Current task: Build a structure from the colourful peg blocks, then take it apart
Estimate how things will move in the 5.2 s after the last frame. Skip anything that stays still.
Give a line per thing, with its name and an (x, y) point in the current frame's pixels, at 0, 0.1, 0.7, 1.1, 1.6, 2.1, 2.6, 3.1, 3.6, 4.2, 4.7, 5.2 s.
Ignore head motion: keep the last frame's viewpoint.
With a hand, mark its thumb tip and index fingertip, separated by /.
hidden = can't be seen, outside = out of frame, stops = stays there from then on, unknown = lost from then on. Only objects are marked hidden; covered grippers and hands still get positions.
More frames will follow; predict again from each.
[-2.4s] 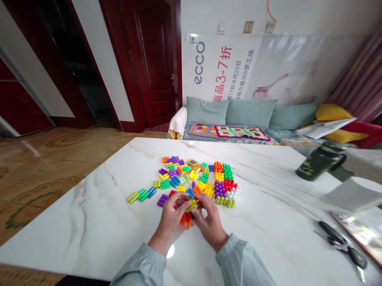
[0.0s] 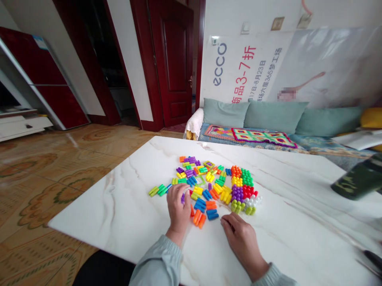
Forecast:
lime green peg block: hidden hidden hidden hidden hidden (201, 204) (207, 200) (204, 197) (210, 195) hidden hidden (208, 180)
blue peg block: (207, 195) (207, 195) (207, 195) (207, 195) (207, 195) (211, 197) (219, 197) (201, 185) stops
red peg block: (190, 193) (190, 193) (190, 193) (190, 193) (193, 194) (195, 195) (197, 197) (194, 194) (196, 191) (198, 191) (190, 201) (190, 200)
lime, green and blue peg block strip: (161, 190) (160, 189) (181, 188) stops
left hand: (187, 191)/(190, 188) (179, 189)/(176, 181) (175, 191)/(176, 186) (187, 195)/(198, 189) (194, 200)/(202, 195) (203, 199)/(206, 200) (201, 200)/(204, 193) (199, 196)/(199, 193) (194, 190)/(196, 185) (196, 192)/(197, 186) (193, 194)/(199, 195) (192, 194)/(199, 195)
right hand: (223, 218)/(221, 223) (224, 218)/(221, 223) (224, 219)/(221, 224) (224, 219)/(221, 224) (224, 219)/(221, 223) (219, 211)/(222, 198) (214, 200)/(215, 202) (207, 194)/(209, 190) (207, 193)/(215, 187) (210, 197)/(208, 194) (210, 187)/(204, 179) (208, 183)/(207, 177)

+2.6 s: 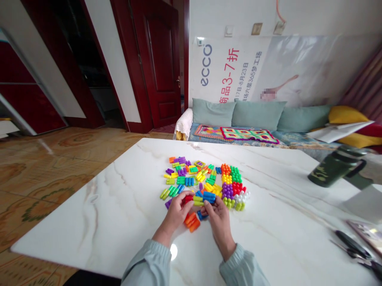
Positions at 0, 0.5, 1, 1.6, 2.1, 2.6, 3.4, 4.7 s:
lime green peg block: (198, 201) (194, 198) (201, 195) hidden hidden (198, 180) (242, 214) (237, 212)
blue peg block: (209, 197) (191, 187) stops
red peg block: (188, 199) (184, 196) (187, 193) (188, 193) (181, 204) stops
left hand: (192, 201)/(194, 194) (190, 197)/(189, 194) (184, 192)/(186, 186) (187, 193)/(187, 188) (184, 196)/(190, 196) stops
right hand: (205, 200)/(206, 202) (197, 195)/(200, 190) (198, 194)/(206, 187) (201, 198)/(199, 194) (201, 187)/(195, 180) (199, 183)/(197, 178) (245, 217)/(247, 212) (190, 215)/(191, 221)

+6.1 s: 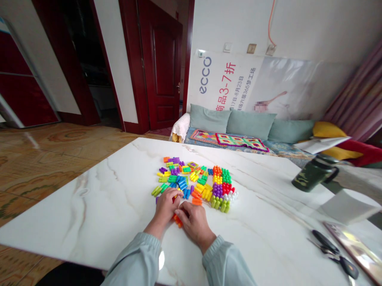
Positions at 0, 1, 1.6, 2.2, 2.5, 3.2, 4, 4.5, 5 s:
lime, green and blue peg block strip: (163, 188) (163, 188) (163, 188) (163, 188) (163, 188) (166, 186) (170, 177) (183, 196) (184, 195)
left hand: (177, 197)/(183, 197) (177, 197)/(183, 198) (177, 197)/(183, 197) (177, 198)/(183, 198) (169, 190)/(176, 188) (172, 195)/(173, 186) (171, 179)/(172, 175) (187, 196)/(184, 197) (188, 197)/(185, 194)
right hand: (178, 211)/(180, 217) (178, 210)/(180, 217) (178, 210)/(180, 216) (178, 210)/(180, 217) (187, 200)/(187, 209) (190, 201)/(188, 198) (190, 197)/(190, 193) (187, 200)/(186, 194) (190, 198)/(191, 192)

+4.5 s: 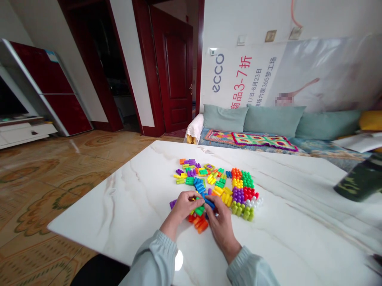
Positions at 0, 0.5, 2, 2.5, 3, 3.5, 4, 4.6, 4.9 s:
purple peg block piece: (191, 162) (191, 162) (198, 164) (199, 160) (195, 185) (200, 199) (187, 190) (197, 203) (197, 199)
orange and lime peg block piece: (183, 163) (183, 163) hidden hidden (193, 202) (191, 213) (185, 204) (197, 216) (195, 212)
left hand: (206, 200)/(203, 200) (206, 201)/(203, 198) (193, 171)/(197, 164) (199, 169)/(199, 164) (199, 191)/(201, 190) (203, 203)/(203, 207) (193, 188)/(196, 195) (200, 210)/(204, 199) (201, 205)/(202, 200)
right hand: (206, 205)/(205, 197) (209, 202)/(210, 196) (207, 201)/(205, 203) (207, 202)/(205, 205) (207, 203)/(212, 187) (207, 203)/(207, 202) (210, 200)/(214, 190) (202, 205)/(198, 200) (214, 199)/(211, 201)

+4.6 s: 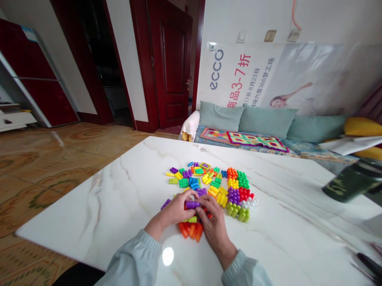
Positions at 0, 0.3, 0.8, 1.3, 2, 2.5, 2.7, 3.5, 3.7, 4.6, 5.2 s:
purple peg block piece: (192, 205) (192, 200) (198, 203) (205, 196) (200, 192) (200, 192) (200, 192) (200, 192) (200, 192) (199, 187) (190, 180)
orange and lime peg block piece: (191, 218) (189, 214) (190, 215) (185, 206) (182, 188) (183, 197) (183, 197) (186, 204) (187, 204) (181, 210) (181, 210)
left hand: (194, 212)/(199, 200) (196, 207)/(197, 201) (199, 212)/(202, 200) (194, 197)/(194, 200) (178, 178)/(183, 174) (173, 178)/(179, 173) (174, 178)/(177, 175) (193, 211)/(199, 200) (193, 210)/(199, 200) (199, 198)/(202, 180) (193, 183)/(199, 174)
right hand: (198, 207)/(193, 202) (210, 201)/(206, 203) (200, 206)/(198, 210) (212, 201)/(209, 201) (207, 199)/(208, 194) (208, 201)/(206, 199) (206, 202)/(204, 201) (203, 209)/(204, 206) (199, 211)/(201, 203) (204, 203)/(202, 196) (207, 205)/(201, 203)

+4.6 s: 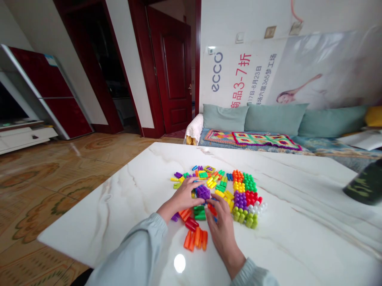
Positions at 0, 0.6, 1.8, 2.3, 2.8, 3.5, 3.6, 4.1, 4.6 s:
purple peg block piece: (203, 192) (194, 185) (195, 200) (195, 200) (195, 200) (195, 200) (195, 200) hidden hidden
lime and green peg block piece: hidden hidden hidden hidden hidden hidden (220, 176) (207, 206) (193, 201)
left hand: (203, 203)/(206, 185) (197, 188)/(202, 178) (195, 234)/(199, 219) (192, 235)/(201, 221) (191, 237)/(200, 218) (192, 236)/(201, 219) (193, 236)/(201, 219) (206, 211)/(204, 198) (195, 198)/(195, 200)
right hand: (209, 208)/(206, 202) (212, 211)/(206, 209) (220, 223)/(219, 220) (213, 228)/(210, 210) (215, 197)/(214, 195) (221, 177)/(222, 175) (217, 180)/(220, 177) (210, 209)/(209, 206) (212, 209)/(209, 206)

